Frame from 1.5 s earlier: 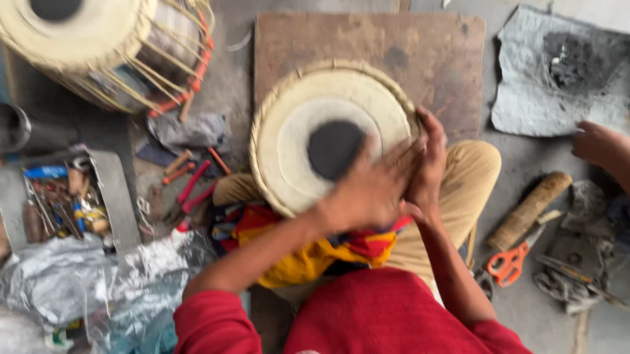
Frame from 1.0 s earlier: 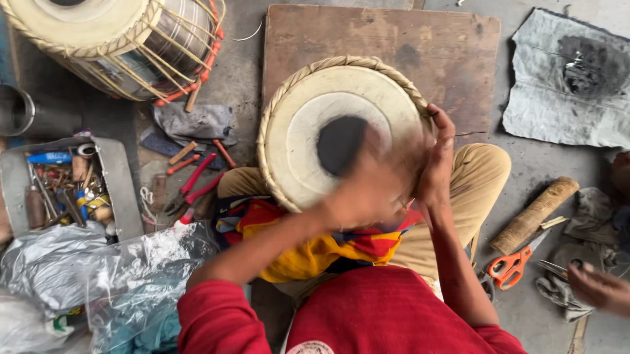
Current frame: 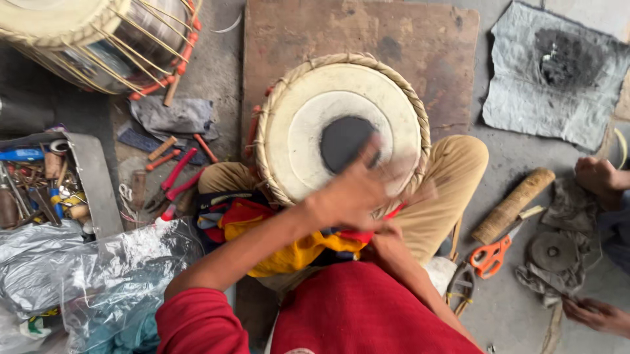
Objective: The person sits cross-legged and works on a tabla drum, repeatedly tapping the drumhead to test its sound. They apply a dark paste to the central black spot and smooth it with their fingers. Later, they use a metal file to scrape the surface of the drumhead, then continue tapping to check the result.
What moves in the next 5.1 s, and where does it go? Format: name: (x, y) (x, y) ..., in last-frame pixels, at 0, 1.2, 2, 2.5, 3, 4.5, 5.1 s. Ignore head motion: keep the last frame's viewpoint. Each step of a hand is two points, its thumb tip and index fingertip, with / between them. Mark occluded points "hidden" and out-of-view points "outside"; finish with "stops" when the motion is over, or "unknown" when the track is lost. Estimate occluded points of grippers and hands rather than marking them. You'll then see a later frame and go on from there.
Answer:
tabla drum with cream head and black spot: (343, 136) (327, 133) (324, 135) (322, 140) (307, 140) (331, 135) (340, 138)
left hand: (385, 220)/(397, 175) (348, 114)/(330, 53) (385, 226)/(343, 165) (372, 220)/(322, 165) (331, 176)/(281, 133) (388, 195)/(358, 129) (386, 171)/(364, 119)
right hand: (364, 252)/(363, 242) (380, 228)/(382, 211) (396, 159)/(409, 121) (394, 169)/(406, 129) (381, 165)/(388, 124) (410, 169)/(419, 132) (419, 176)/(431, 143)

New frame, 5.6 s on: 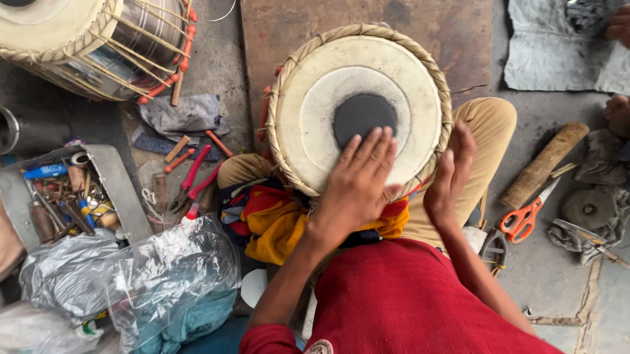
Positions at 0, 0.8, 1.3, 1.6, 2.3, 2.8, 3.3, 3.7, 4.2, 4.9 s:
left hand: (402, 185)/(393, 139) (357, 236)/(329, 215) (351, 241)/(339, 227) (354, 240)/(339, 223) (354, 158)/(349, 150) (323, 27)/(311, 9) (347, 29)/(328, 26) (347, 32)/(328, 37) (351, 28)/(333, 35) (348, 26)/(331, 27)
right hand: (445, 160)/(454, 137) (379, 226)/(381, 201) (386, 221)/(387, 206) (387, 214)/(388, 197) (370, 174)/(359, 147) (338, 182)/(333, 171) (358, 227)/(347, 197) (360, 149)/(361, 138) (342, 222)/(337, 190) (384, 26)/(378, 33)

